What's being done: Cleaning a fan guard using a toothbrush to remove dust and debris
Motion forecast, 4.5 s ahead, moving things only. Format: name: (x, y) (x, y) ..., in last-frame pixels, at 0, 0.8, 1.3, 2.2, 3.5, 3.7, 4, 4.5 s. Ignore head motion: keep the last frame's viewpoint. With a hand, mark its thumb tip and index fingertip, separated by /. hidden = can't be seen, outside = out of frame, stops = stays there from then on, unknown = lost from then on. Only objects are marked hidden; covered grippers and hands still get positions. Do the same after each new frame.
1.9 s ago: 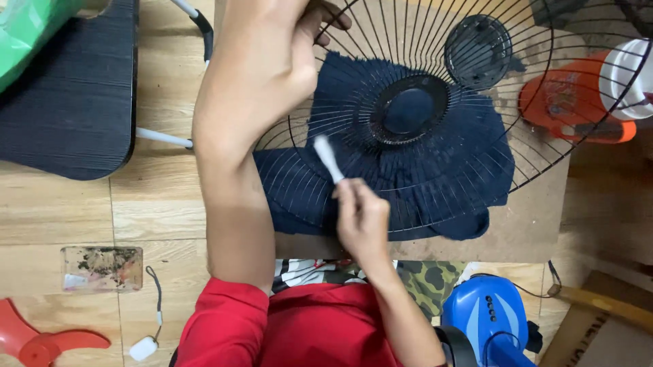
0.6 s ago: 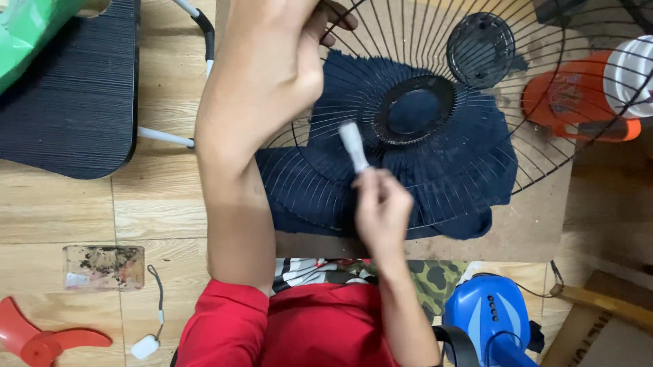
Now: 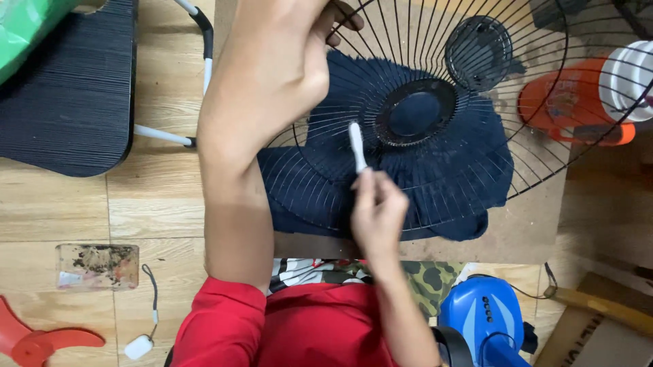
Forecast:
white toothbrush: (359, 152) (335, 172) (327, 180) (350, 175) (335, 181) (347, 163) (321, 171) (330, 155)
right hand: (359, 176)/(350, 191) (358, 186)/(354, 201) (358, 191)/(352, 190) (364, 191)/(361, 202) (364, 189)/(358, 189) (367, 176)/(363, 190) (352, 180)/(349, 182) (358, 171)/(354, 176)

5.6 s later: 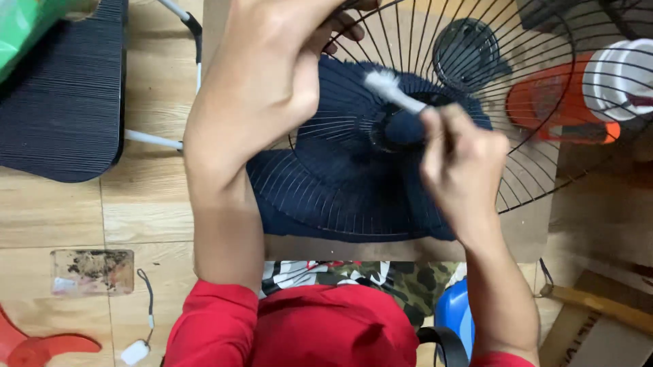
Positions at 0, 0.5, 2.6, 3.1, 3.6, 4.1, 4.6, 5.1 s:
black wire fan guard: (410, 122) (422, 110) hidden hidden hidden (396, 136) (417, 123) (417, 125)
white toothbrush: (404, 99) (348, 123) (352, 187) (348, 124) (352, 138) (369, 193) (499, 140) (646, 80)
left hand: (304, 63)/(370, 5) (299, 67)/outside unknown
right hand: (418, 131)/(419, 147) (402, 137)/(389, 125) (388, 176)/(385, 179) (388, 137)/(385, 140) (402, 144)/(400, 143) (408, 194)/(401, 199) outside outside

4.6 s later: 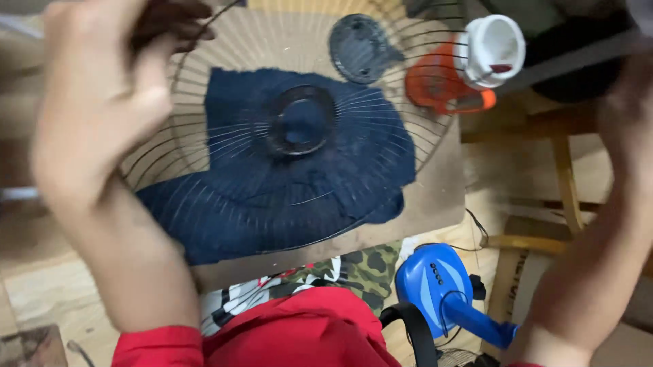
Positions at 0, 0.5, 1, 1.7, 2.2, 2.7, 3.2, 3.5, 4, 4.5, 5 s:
black wire fan guard: (301, 121) (302, 123) (302, 122) (300, 122) (283, 128) (279, 118) (284, 131) (275, 132) (286, 135) (291, 126) (290, 128)
white toothbrush: (396, 119) (497, 45) (514, 48) (549, 51) (564, 57) (252, 88) (304, 55) (311, 88) (332, 78) (249, 128) (238, 129)
left hand: (150, 50)/(199, 15) (145, 49)/outside (146, 50)/outside (151, 47)/outside (167, 15)/outside (170, 10)/(189, 3) (192, 30)/(206, 4) (169, 16)/(185, 2) (162, 35)/(189, 16) (161, 44)/(193, 15) (169, 46)/(200, 18)
right hand: (631, 63)/(624, 35) (521, 61)/(518, 50) (539, 38)/(544, 39) (552, 82)/(551, 90) (551, 94)/(550, 82) (278, 108)/(286, 116) (331, 92)/(324, 96) (338, 123)/(328, 123) (358, 93)/(361, 115) (294, 146)/(277, 140) (279, 131)/(282, 142)

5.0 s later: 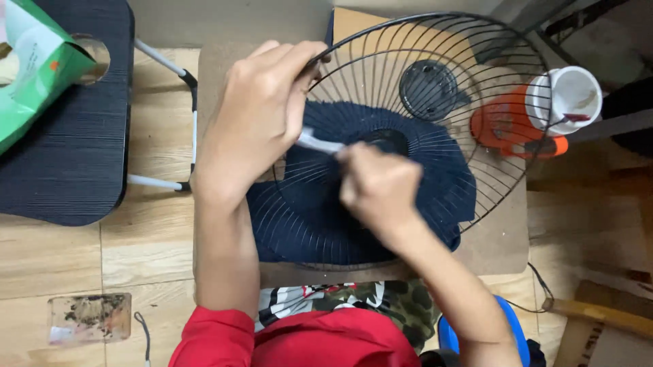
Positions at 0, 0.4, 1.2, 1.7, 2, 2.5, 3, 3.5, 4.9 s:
black wire fan guard: (380, 148) (377, 155) (380, 159) (375, 156) (371, 159) (370, 156) (358, 157) (358, 210) (351, 210)
white toothbrush: (325, 146) (417, 107) (380, 142) (352, 167) (377, 150) (336, 182) (351, 147) (363, 188) (343, 189)
left hand: (303, 78)/(330, 60) (303, 77)/(329, 64) (303, 77)/(326, 60) (298, 77)/(322, 63) (295, 82)/(325, 66) (298, 78)/(316, 68) (310, 76)/(339, 52) (295, 138)/(307, 124) (322, 118)/(328, 119)
right hand: (359, 152)/(360, 161) (440, 145)/(429, 131) (403, 158)/(408, 183) (374, 178)/(384, 200) (396, 175)/(388, 177) (354, 185)/(371, 197) (392, 170)/(373, 158) (380, 191)/(402, 197) (354, 175)/(365, 173)

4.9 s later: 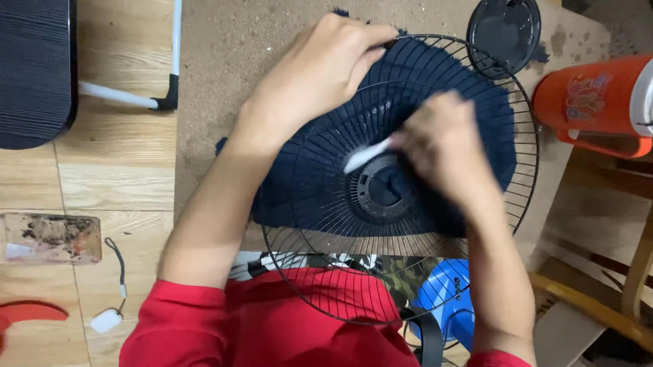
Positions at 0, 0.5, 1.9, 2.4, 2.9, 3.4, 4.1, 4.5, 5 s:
white toothbrush: (373, 151) (349, 185) (344, 184) (330, 201) (337, 188) (371, 148) (330, 160) (385, 98) (339, 140)
left hand: (377, 51)/(385, 53) (378, 50)/(395, 40) (377, 53)/(385, 45) (376, 53)/(385, 39) unknown
right hand: (391, 135)/(408, 136) (365, 167)/(384, 164) (357, 169)/(380, 165) (370, 174)/(371, 174) (387, 166)/(376, 162) (392, 140)/(407, 145) (382, 133)/(394, 145) (398, 105)/(409, 120) (365, 129)/(389, 143)

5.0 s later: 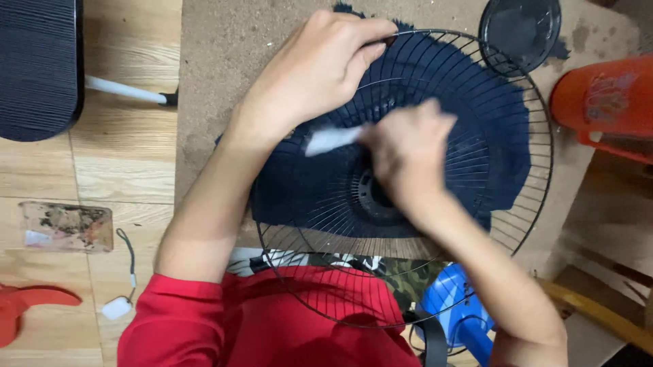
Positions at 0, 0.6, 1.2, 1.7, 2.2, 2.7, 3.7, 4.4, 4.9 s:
white toothbrush: (343, 137) (323, 168) (340, 138) (340, 133) (409, 83) (332, 164) (418, 115) (371, 137) (373, 118)
left hand: (379, 42)/(396, 32) (381, 42)/(396, 35) (385, 45)/(397, 38) (406, 28)/(377, 57) (406, 30)/(377, 59) (391, 40)/(399, 34) (394, 40)/(393, 43) (391, 39)/(396, 35) (389, 40)/(397, 31)
right hand: (371, 126)/(395, 141) (344, 150)/(371, 163) (379, 132)/(390, 155) (383, 118)/(398, 136) (417, 95)/(432, 118) (366, 135)/(392, 158) (424, 118)/(443, 141) (393, 127)/(418, 143) (396, 127)/(402, 149)

